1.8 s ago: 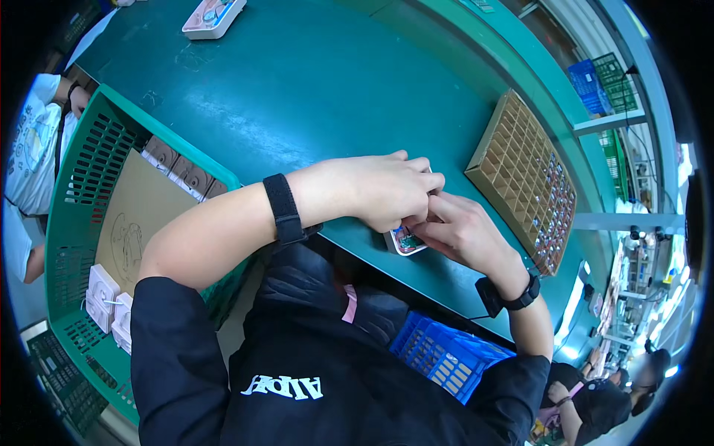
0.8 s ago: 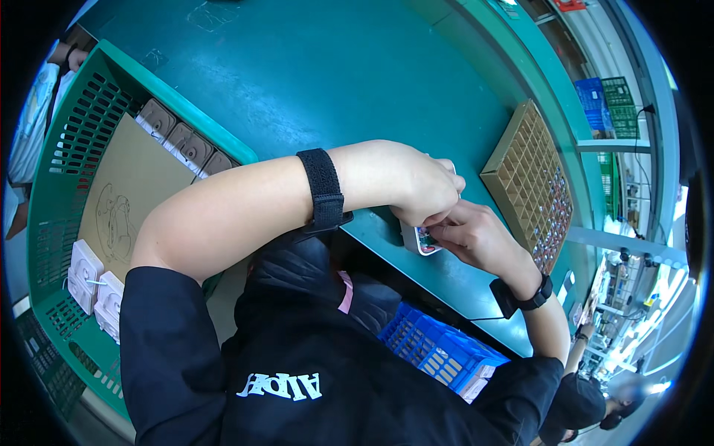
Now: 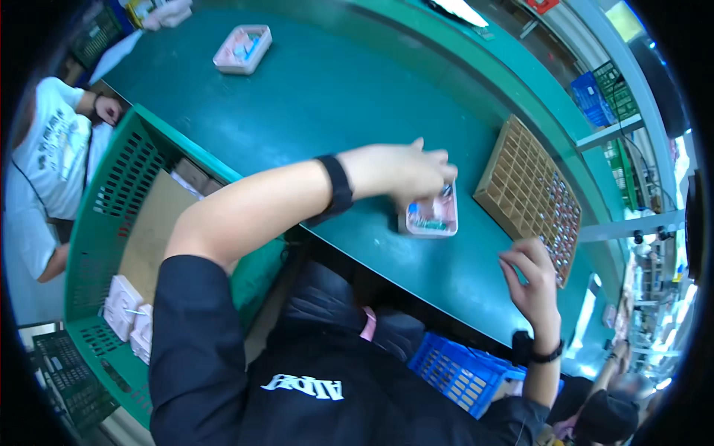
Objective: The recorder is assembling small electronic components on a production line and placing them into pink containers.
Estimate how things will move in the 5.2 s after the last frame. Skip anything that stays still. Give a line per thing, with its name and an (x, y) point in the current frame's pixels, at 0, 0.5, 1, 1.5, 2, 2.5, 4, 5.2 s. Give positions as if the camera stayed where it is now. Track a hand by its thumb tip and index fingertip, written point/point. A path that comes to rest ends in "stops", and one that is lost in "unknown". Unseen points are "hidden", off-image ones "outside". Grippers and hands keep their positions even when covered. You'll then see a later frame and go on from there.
pink housing with electronics: (430, 209) (590, 186) stops
pink housing with electronics: (242, 49) (240, 30) (352, 101) (470, 263) (464, 263) (460, 270) stops
small round speaker with wires: hidden hidden hidden hidden hidden hidden (477, 245) (448, 244)
left hand: (409, 201)/(419, 194) (229, 26)/(231, 11) (306, 110)/(328, 94) (434, 280)/(451, 275) (441, 271)/(448, 263) (471, 236)/(478, 220) (470, 246)/(479, 236) (440, 247)/(443, 239)
right hand: (504, 264)/(507, 257) (535, 382)/(537, 385) (523, 389)/(523, 390) (550, 235)/(552, 225) (552, 210)/(553, 202) (586, 198)/(584, 196) (470, 255)/(477, 242) (440, 298)/(482, 243)

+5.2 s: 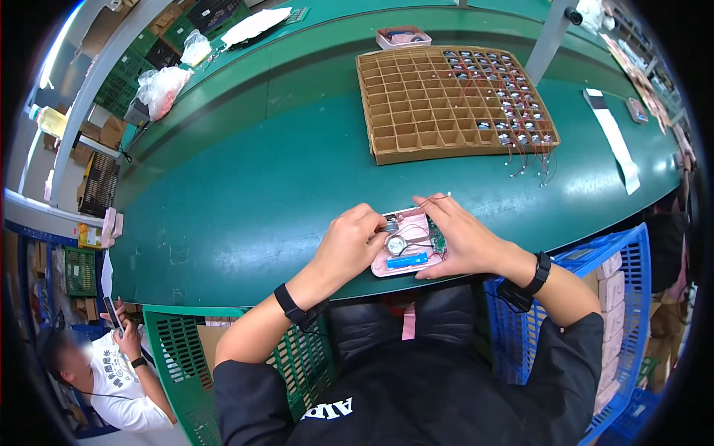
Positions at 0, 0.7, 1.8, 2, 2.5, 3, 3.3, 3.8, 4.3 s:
pink housing with electronics: (407, 242) (394, 243) (392, 227) (396, 225) (405, 217) (413, 208) (407, 209) (388, 226) (425, 33)
small round speaker with wires: (389, 226) (384, 223) (378, 205) (383, 202) hidden hidden hidden hidden hidden
left hand: (385, 234)/(381, 227) (380, 230)/(377, 222) (398, 262)/(403, 244) (398, 258)/(403, 241) (406, 248)/(399, 237) (409, 243)/(408, 231) (409, 246)/(405, 232) (390, 262)/(391, 246) (296, 122)/(287, 111)
right hand: (423, 274)/(418, 197) (437, 228)/(432, 180) (422, 239)/(419, 234) (420, 241)/(421, 232) (426, 236)/(429, 234) (428, 229)/(430, 227) (429, 229)/(428, 229) (466, 211)/(459, 206) (608, 247)/(614, 246)

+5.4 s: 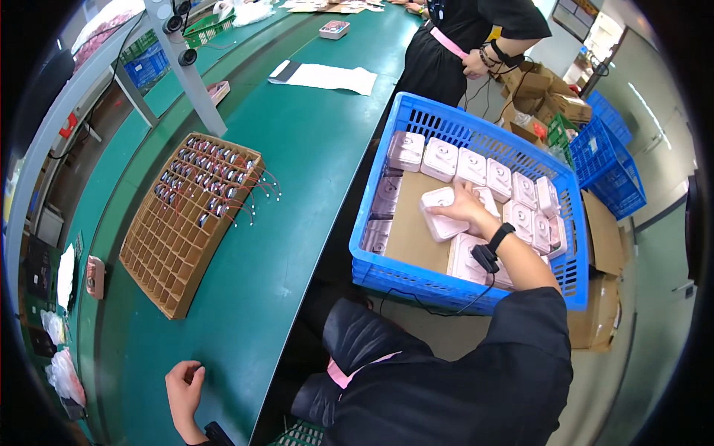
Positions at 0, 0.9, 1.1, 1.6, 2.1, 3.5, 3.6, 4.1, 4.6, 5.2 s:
pink housing with electronics: (444, 213) (402, 217) (412, 216) (413, 228) (406, 249) (419, 207) (401, 209) (246, 292) (232, 282) (232, 282)
pink housing with electronics: (485, 204) (436, 213) (446, 213) (436, 219) (470, 199) (468, 217) (471, 218) (290, 226) (256, 236) (256, 236)
left hand: (200, 371)/(196, 369) (429, 222)/(393, 197) (430, 210)/(392, 202) (403, 214)/(392, 217) (411, 233)/(407, 225) (390, 219)/(373, 225) (364, 222)/(348, 229) (246, 307)/(244, 312) (239, 326)/(212, 314) (225, 372)/(225, 370)
right hand: (432, 207)/(460, 181) (432, 193)/(433, 201) (444, 199)/(439, 206) (435, 212)/(422, 212) (467, 199)/(457, 184) (463, 211)/(463, 205) (472, 207)/(473, 204) (331, 205)/(328, 199) (311, 214)/(301, 204) (472, 198)/(472, 154)

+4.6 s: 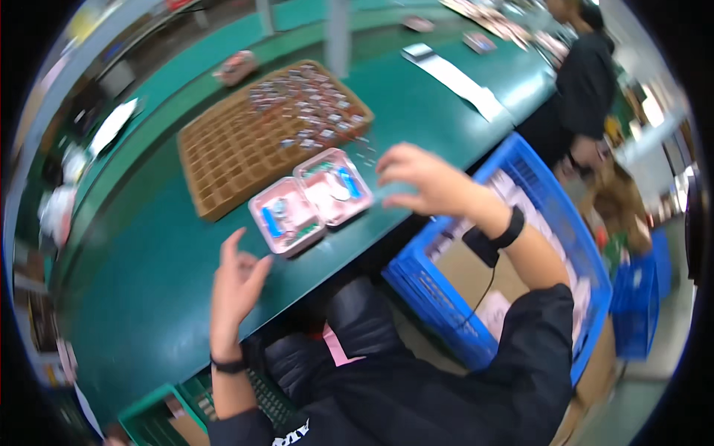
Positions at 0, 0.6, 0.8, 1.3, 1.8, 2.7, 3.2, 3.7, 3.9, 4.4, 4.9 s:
pink housing with electronics: hidden (533, 238) (532, 237) (532, 250) (531, 242) (529, 238) (532, 237) (535, 240) (538, 236) (329, 314) (210, 296)
left hand: (264, 263)/(242, 238) (220, 297)/(221, 294) (220, 304)/(220, 305) (221, 304)/(222, 306) (224, 305)/(224, 306) (228, 307)/(227, 308) (235, 306)/(233, 309) (381, 296)/(375, 293) (478, 300)/(494, 279) (323, 307)/(309, 261) (200, 282)/(197, 265)
right hand: (396, 199)/(393, 185) (521, 262)/(541, 223) (518, 259)/(535, 220) (527, 282)/(533, 235) (526, 274)/(535, 232) (528, 267)/(543, 228) (529, 263)/(542, 225) (534, 260)/(547, 226) (537, 266)/(553, 225) (440, 255)/(403, 254) (271, 108)/(264, 109)

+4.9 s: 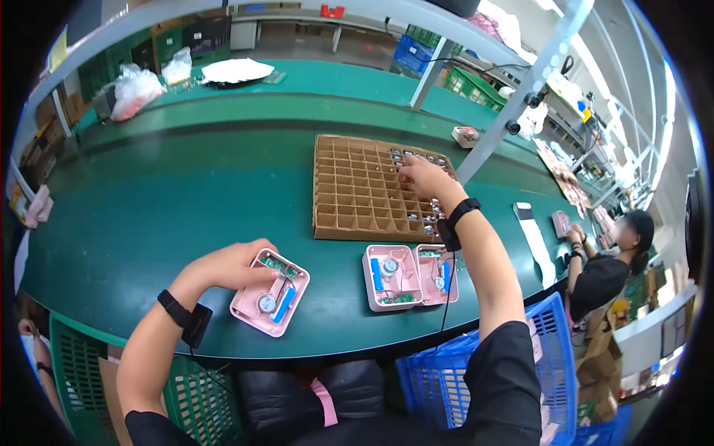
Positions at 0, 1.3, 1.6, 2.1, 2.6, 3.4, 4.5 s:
pink housing with electronics: (270, 292) (314, 289) stops
small round speaker with wires: hidden (306, 271) (291, 237) (303, 257) (326, 269) (299, 275) (301, 275)
small round speaker with wires: hidden (328, 276) (341, 232) (381, 195) stops
left hand: (276, 275)/(277, 257) (318, 289)/(317, 253) (300, 246)/(301, 226) (307, 270)/(297, 241) (314, 278)/(313, 267) (294, 280)/(291, 271) (295, 279)/(294, 269)
right hand: (411, 177)/(405, 173) (340, 238)/(337, 229) (352, 181)/(350, 167) (360, 236)/(355, 219) (329, 284)/(329, 266) (337, 324)/(329, 249) (333, 325)/(325, 255)

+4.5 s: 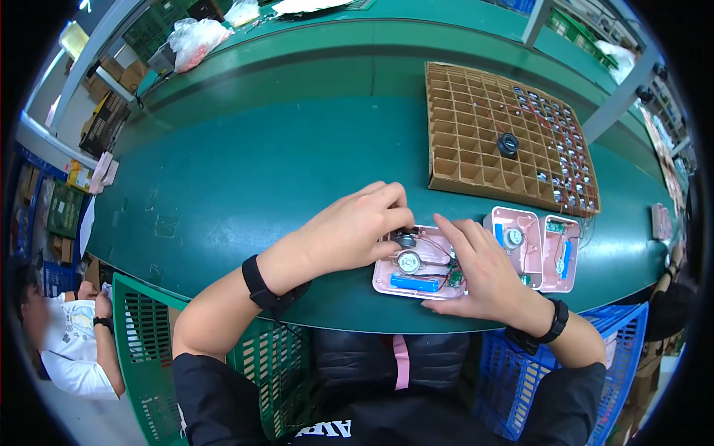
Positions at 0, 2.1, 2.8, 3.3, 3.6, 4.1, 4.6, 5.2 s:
pink housing with electronics: (421, 263) (406, 260) (404, 262) (400, 264) (402, 266) (396, 268) (392, 271) (395, 258)
small round speaker with wires: (406, 237) (408, 220) hidden hidden hidden (405, 230) (408, 230) (412, 229)
left hand: (398, 242)/(398, 229) (390, 296)/(399, 284) (385, 296)/(408, 292) (383, 296)/(406, 293) (378, 296)/(406, 296) (376, 300)/(400, 299) (366, 301)/(393, 296) (355, 304)/(383, 291)
right hand: (434, 301)/(439, 216) (447, 275)/(440, 265) (430, 286)/(424, 278) (429, 288)/(417, 283) (438, 286)/(414, 287) (428, 288)/(422, 279) (419, 290)/(408, 283) (413, 286)/(404, 287)

